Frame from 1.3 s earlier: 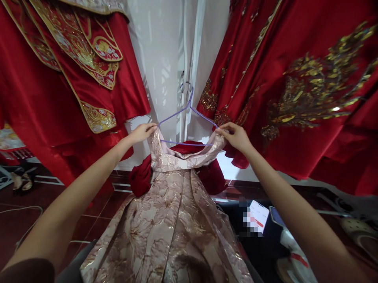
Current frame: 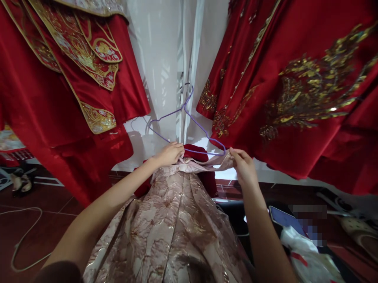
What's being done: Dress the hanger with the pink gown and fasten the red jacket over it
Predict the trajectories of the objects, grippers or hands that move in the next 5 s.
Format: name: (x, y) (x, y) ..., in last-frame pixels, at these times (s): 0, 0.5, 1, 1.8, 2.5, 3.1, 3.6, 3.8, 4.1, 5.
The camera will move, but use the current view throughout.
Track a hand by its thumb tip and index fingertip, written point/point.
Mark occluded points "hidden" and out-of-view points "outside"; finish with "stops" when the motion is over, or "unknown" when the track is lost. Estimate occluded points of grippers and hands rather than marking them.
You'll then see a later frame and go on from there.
red velvet jacket: (192, 153) (192, 153) (192, 153) (192, 153) (192, 153) (192, 153) (140, 173) (138, 165) (166, 142) (173, 140)
left hand: (183, 153)/(182, 158) (185, 154)/(187, 159) (196, 152)/(197, 158) (143, 136)/(144, 136) (140, 138)/(142, 138) (144, 134)/(145, 131) (140, 163)/(139, 163) (138, 146)/(137, 148) (145, 118)/(142, 118) (170, 126)/(169, 129)
right hand: (230, 149)/(230, 151) (218, 127)/(218, 131) (212, 124)/(211, 126) (216, 123)/(216, 124) (215, 123)/(216, 125) (215, 126)/(215, 127) stops

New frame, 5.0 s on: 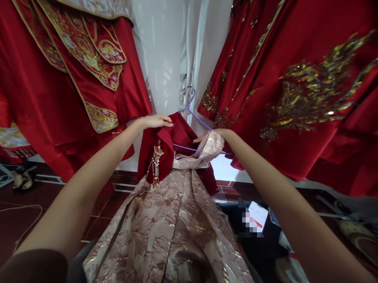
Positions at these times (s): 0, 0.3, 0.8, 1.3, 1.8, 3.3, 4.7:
red velvet jacket: (176, 140) (179, 140) (183, 138) (185, 142) (186, 144) (185, 156) (187, 157)
left hand: (173, 126)/(171, 129) (171, 128)/(169, 129) (173, 129)/(171, 130) (174, 130)/(172, 130) (172, 145)/(172, 137) (182, 150)/(181, 151) (171, 154)/(184, 162)

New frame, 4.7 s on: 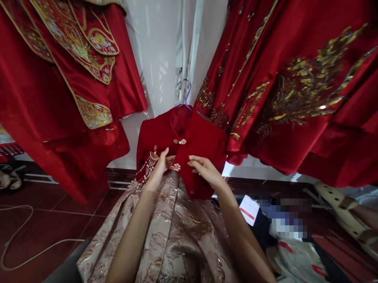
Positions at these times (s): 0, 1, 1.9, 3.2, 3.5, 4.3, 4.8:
left hand: (167, 149)/(180, 157) (175, 168)/(171, 161) (159, 154)/(157, 149) (159, 161)/(157, 155) (168, 174)/(163, 163) (159, 168)/(147, 158) (154, 170)/(150, 162)
right hand: (189, 163)/(183, 162) (177, 170)/(175, 166) (161, 151)/(160, 150) (173, 160)/(172, 158) (182, 172)/(177, 170) (177, 178)/(174, 174) (177, 180)/(178, 178)

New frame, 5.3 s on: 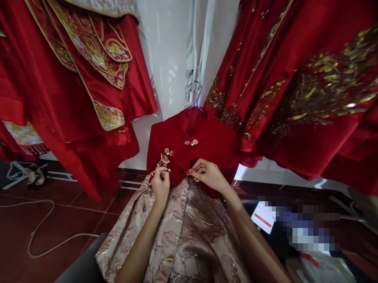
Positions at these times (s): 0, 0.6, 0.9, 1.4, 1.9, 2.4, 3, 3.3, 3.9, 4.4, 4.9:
left hand: (164, 173)/(166, 170) (173, 181)/(168, 175) (175, 182)/(171, 174) (172, 183)/(170, 176) (173, 180)/(170, 176) (172, 180)/(171, 177) (173, 181)/(172, 177) (172, 181)/(167, 177) (173, 181)/(173, 178) stops
right hand: (190, 173)/(194, 171) (183, 176)/(186, 172) (181, 181)/(175, 178) (178, 178)/(173, 167) (176, 176)/(171, 170) (176, 176)/(172, 172) (176, 176)/(172, 172) (184, 170)/(180, 167) (180, 180)/(176, 173) stops

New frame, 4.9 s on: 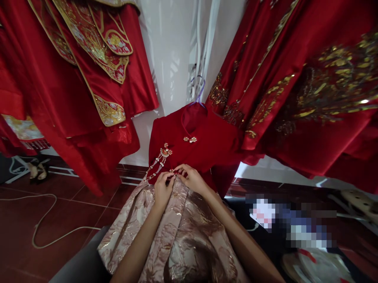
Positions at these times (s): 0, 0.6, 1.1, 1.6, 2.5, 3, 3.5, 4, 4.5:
pink brocade gown: (178, 220) (178, 220) (178, 220) (178, 220) (178, 220) (178, 220) (178, 220) (178, 220) (183, 206)
red velvet jacket: (193, 150) (192, 151) (193, 150) (194, 151) (196, 153) (197, 153) (197, 154) (195, 130) (193, 132)
left hand: (174, 179)/(175, 175) (174, 178)/(173, 175) (171, 165)/(170, 163) (171, 151)/(172, 151) (192, 143)/(193, 139) (195, 142)/(195, 141) (186, 134)/(187, 130) (160, 124)/(154, 107) (154, 137)/(150, 140)
right hand: (180, 177)/(175, 171) (179, 176)/(176, 170) (184, 177)/(182, 172) (187, 179)/(186, 176) (200, 186)/(198, 183) (208, 183)/(204, 178) (205, 138)/(201, 136) (207, 134)/(224, 129) (229, 125)/(232, 132)

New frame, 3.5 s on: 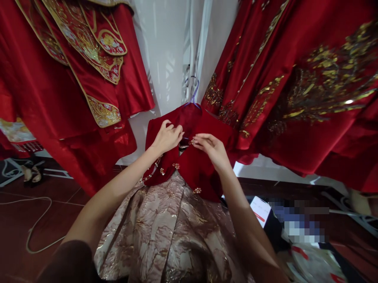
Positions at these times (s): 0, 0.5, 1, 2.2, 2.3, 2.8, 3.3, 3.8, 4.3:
pink brocade gown: (173, 220) (173, 220) (175, 207) (174, 203) (174, 204) (176, 207) (173, 208) stops
red velvet jacket: (189, 155) (187, 131) (185, 133) (189, 142) stops
left hand: (181, 134)/(182, 131) (155, 125)/(149, 108) (150, 137)/(145, 141) unknown
right hand: (199, 138)/(195, 137) (202, 134)/(218, 129) (223, 126)/(226, 133) (236, 132)/(235, 132) (236, 140)/(236, 141) (239, 149)/(239, 149) (244, 146)/(244, 147) (251, 137)/(249, 138) (239, 165)/(238, 165)

